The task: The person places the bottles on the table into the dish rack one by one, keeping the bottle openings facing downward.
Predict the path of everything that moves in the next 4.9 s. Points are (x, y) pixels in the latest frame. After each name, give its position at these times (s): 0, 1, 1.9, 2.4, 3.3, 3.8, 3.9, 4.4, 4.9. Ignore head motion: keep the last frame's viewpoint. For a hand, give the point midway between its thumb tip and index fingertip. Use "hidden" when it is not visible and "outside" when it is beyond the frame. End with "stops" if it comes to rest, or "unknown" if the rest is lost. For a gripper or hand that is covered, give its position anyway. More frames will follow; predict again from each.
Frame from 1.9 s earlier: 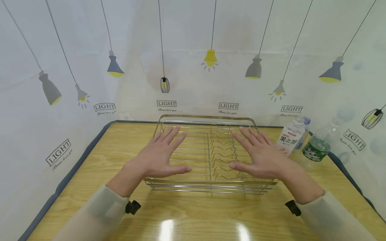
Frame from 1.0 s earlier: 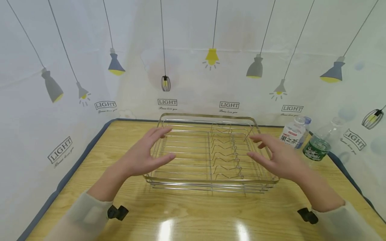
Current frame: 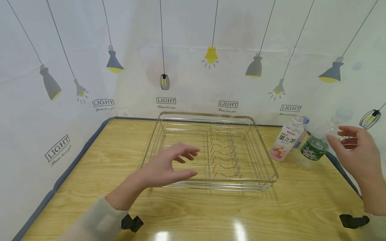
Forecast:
clear water bottle with green label: (315, 147) (317, 147) (293, 132) (249, 136) (225, 148) (216, 140) (217, 140) (221, 139) (220, 139)
left hand: (198, 160) (205, 164) (208, 158) (213, 149) (207, 142) (195, 135) (194, 133) (189, 136) (199, 143)
right hand: (326, 132) (315, 142) (287, 127) (244, 134) (223, 146) (235, 144) (236, 143) (241, 137) (240, 129)

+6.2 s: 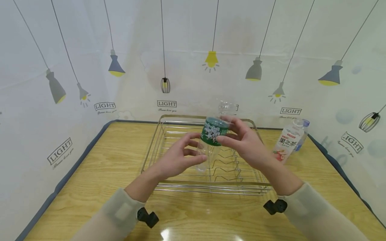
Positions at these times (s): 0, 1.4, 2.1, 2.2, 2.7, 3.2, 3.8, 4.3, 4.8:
clear water bottle with green label: (214, 132) (219, 118) (207, 106) (203, 104) (188, 96) (179, 98) (174, 111) (173, 114) (173, 114)
left hand: (205, 145) (168, 147) (160, 158) stops
right hand: (218, 126) (221, 110) (211, 99) (207, 97) (192, 89) (184, 91) (179, 105) (176, 109) (177, 112)

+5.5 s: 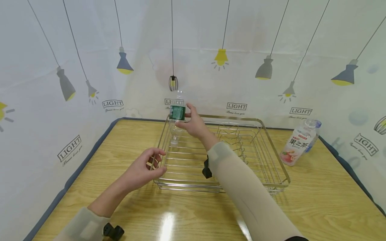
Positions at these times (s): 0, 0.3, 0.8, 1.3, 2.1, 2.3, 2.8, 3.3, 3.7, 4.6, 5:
right hand: (183, 113) (182, 115) (182, 116) (182, 116) (188, 107) (191, 102) (213, 99) (262, 105) (295, 119) (312, 136) (301, 138)

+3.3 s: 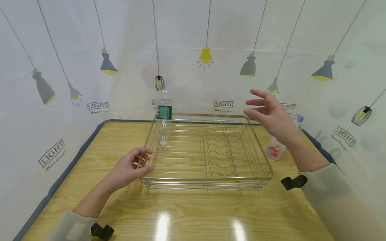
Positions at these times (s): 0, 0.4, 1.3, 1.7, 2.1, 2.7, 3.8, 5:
pink and white peach tea bottle: (279, 144) (279, 144) (279, 144) (282, 137) (282, 136) (286, 131) (251, 124) (210, 145)
left hand: (155, 159) (155, 158) (155, 158) (155, 158) (155, 158) (155, 158) (163, 147) (201, 140)
right hand: (245, 101) (277, 114) (294, 130) (285, 132) (278, 135) (282, 131) (249, 124) (213, 146)

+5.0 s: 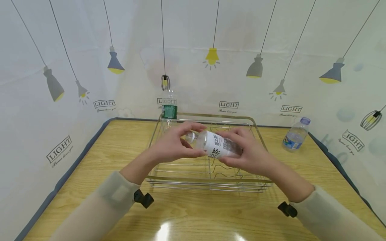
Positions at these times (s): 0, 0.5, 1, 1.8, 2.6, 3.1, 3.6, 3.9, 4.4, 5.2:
pink and white peach tea bottle: (216, 145) (214, 144) (208, 141) (212, 137) (207, 131) (207, 130) (209, 124) (211, 115) (203, 100) (186, 94)
left hand: (206, 140) (200, 143) (190, 142) (203, 143) (201, 138) (203, 138) (188, 140) (170, 141) (155, 148) (160, 156)
right hand: (217, 146) (222, 142) (230, 138) (226, 124) (214, 126) (210, 125) (214, 118) (215, 109) (208, 95) (192, 89)

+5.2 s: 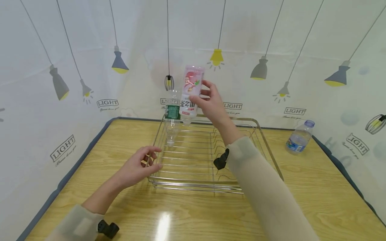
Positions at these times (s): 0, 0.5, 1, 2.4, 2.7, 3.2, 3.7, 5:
pink and white peach tea bottle: (191, 94) (189, 100) (189, 113) (188, 121) stops
right hand: (196, 90) (194, 95) (193, 107) (192, 115) (192, 115) (198, 105) (210, 93) (280, 127)

